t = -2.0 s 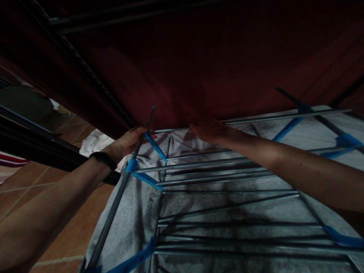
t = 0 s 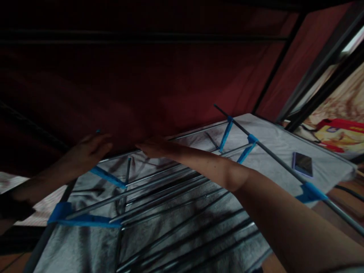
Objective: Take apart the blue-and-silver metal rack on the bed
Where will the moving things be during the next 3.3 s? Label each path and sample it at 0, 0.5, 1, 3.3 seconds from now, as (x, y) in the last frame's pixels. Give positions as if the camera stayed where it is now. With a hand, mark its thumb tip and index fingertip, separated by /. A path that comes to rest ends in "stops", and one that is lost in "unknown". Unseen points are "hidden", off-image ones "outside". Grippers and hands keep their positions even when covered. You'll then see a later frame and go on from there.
left hand: (113, 147)/(114, 140) (183, 131)/(181, 129) (204, 133)/(204, 136) (201, 134)/(203, 137)

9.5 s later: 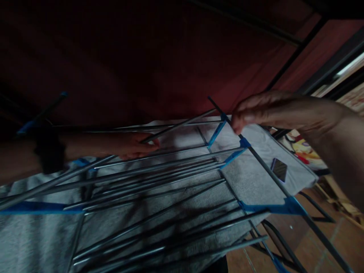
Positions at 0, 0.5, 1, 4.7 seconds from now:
silver metal rod: (134, 144) (141, 142) (147, 140) (171, 140)

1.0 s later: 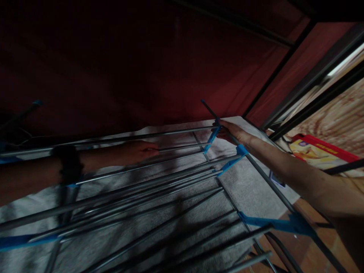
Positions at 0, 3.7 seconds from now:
silver metal rod: (134, 152) (163, 148)
left hand: (160, 155)/(155, 160) (54, 177)/(66, 180)
right hand: (216, 123)/(215, 126) (167, 151)/(158, 151)

